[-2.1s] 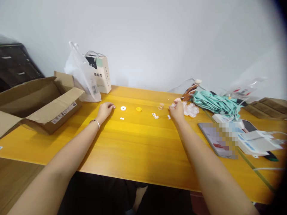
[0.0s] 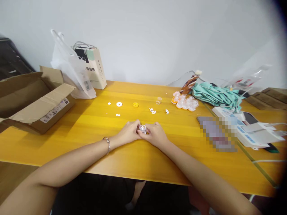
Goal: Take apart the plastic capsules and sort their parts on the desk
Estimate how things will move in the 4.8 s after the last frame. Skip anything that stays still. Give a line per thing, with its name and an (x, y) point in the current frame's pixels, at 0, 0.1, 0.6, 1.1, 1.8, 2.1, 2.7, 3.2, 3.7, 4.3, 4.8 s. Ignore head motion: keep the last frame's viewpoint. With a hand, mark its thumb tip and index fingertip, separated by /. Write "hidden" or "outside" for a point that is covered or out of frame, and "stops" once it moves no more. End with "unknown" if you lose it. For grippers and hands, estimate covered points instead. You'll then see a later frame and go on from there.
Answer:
clear plastic capsule lid: (143, 128) (143, 128) (144, 129) (145, 128) (145, 128) (144, 128) (144, 128) (144, 128) (143, 127) (164, 101) (162, 101)
right hand: (139, 131)/(147, 134) (139, 131)/(147, 134) (140, 132)/(146, 135) (140, 132)/(148, 129) (142, 133)/(142, 127) (143, 132)/(143, 121) (142, 131)/(142, 124) (141, 130)/(143, 127) (144, 131)/(142, 126) (165, 104)/(167, 101) (163, 101)/(167, 97)

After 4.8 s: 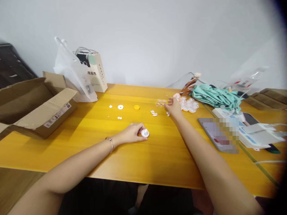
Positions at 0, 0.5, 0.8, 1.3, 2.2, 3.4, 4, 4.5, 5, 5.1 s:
white plastic disc: (145, 133) (146, 133) (146, 132) (146, 134) (145, 140) stops
small white plastic piece: hidden hidden hidden hidden hidden (150, 128) (151, 126) (152, 113) stops
left hand: (147, 140)/(144, 133) (147, 139)/(146, 133) (148, 137)/(148, 128) (147, 133)/(148, 132) (146, 130)/(143, 125) (146, 131)/(151, 126) (145, 130)/(149, 124) (141, 124)/(145, 119) (141, 123)/(141, 120) (142, 123)/(141, 122)
right hand: (164, 103)/(168, 99) (146, 137)/(146, 129) (147, 136)/(146, 132) (145, 137)/(148, 135) (147, 140)/(147, 134) (149, 129)/(147, 128) (152, 123)/(154, 127) (153, 111)/(152, 111) (159, 111)/(157, 112) (153, 119)/(151, 120)

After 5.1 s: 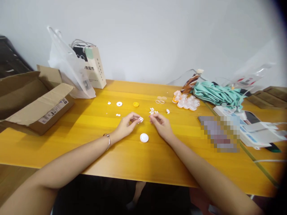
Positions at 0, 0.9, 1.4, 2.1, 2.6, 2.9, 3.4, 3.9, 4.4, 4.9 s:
small white plastic piece: (141, 119) (144, 123) (145, 125) (146, 125) (147, 123) (146, 124) (157, 112) (153, 113) stops
small white plastic piece: hidden hidden hidden hidden (147, 119) (146, 120) (142, 117) (142, 118) (148, 114) (170, 111)
left hand: (140, 120)/(140, 119) (141, 126)/(145, 120) (142, 128)/(146, 124) (142, 127)/(147, 122) (142, 126)/(144, 121) (142, 128)/(144, 121) (141, 124)/(141, 120) (141, 125)/(142, 120) (143, 125)/(143, 119) (146, 140)/(147, 127)
right hand: (152, 116)/(150, 117) (145, 123)/(144, 123) (145, 125)/(144, 124) (146, 123)/(146, 124) (148, 122)/(148, 121) (146, 122)/(149, 124) (158, 112)/(159, 113) (155, 109)/(157, 111) (148, 117)/(149, 116) (171, 109)/(172, 110)

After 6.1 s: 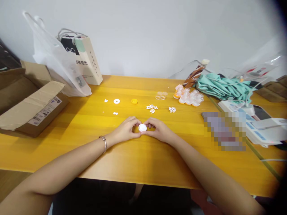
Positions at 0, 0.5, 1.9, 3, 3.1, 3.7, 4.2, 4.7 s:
white plastic disc: (143, 128) (143, 128) (130, 105) (130, 101) stops
left hand: (142, 133)/(142, 127) (141, 134)/(142, 128) (127, 109)/(129, 108) (140, 130)/(142, 128) (141, 133)/(143, 132) (143, 131)/(141, 131) stops
right hand: (142, 133)/(143, 128) (143, 132)/(145, 129) (149, 120)/(147, 113) (147, 135)/(143, 124) (146, 134)/(141, 125) (140, 135)/(145, 128) (140, 134)/(144, 128) (140, 136)/(145, 129)

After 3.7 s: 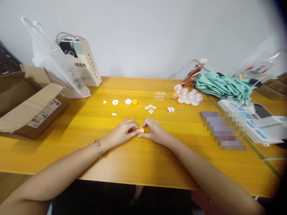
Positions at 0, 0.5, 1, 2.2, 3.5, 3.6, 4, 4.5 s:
tiny white gear: (139, 130) (138, 130) (139, 131) hidden (126, 116) stops
left hand: (141, 132)/(140, 132) (140, 131)/(138, 132) (142, 133)/(139, 133) (126, 117)/(126, 119) (140, 132)/(144, 130) (141, 131)/(145, 131) (142, 130)/(142, 132) (142, 131)/(141, 130)

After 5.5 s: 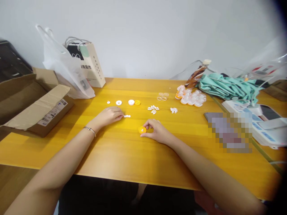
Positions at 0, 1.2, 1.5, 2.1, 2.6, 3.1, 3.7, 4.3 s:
left hand: (122, 116)/(123, 116) (143, 130)/(143, 130) (141, 129)/(139, 128) (141, 129)/(141, 128) (140, 129)/(140, 129) (140, 130)/(140, 130) (142, 128)/(141, 128) (125, 115)/(124, 115)

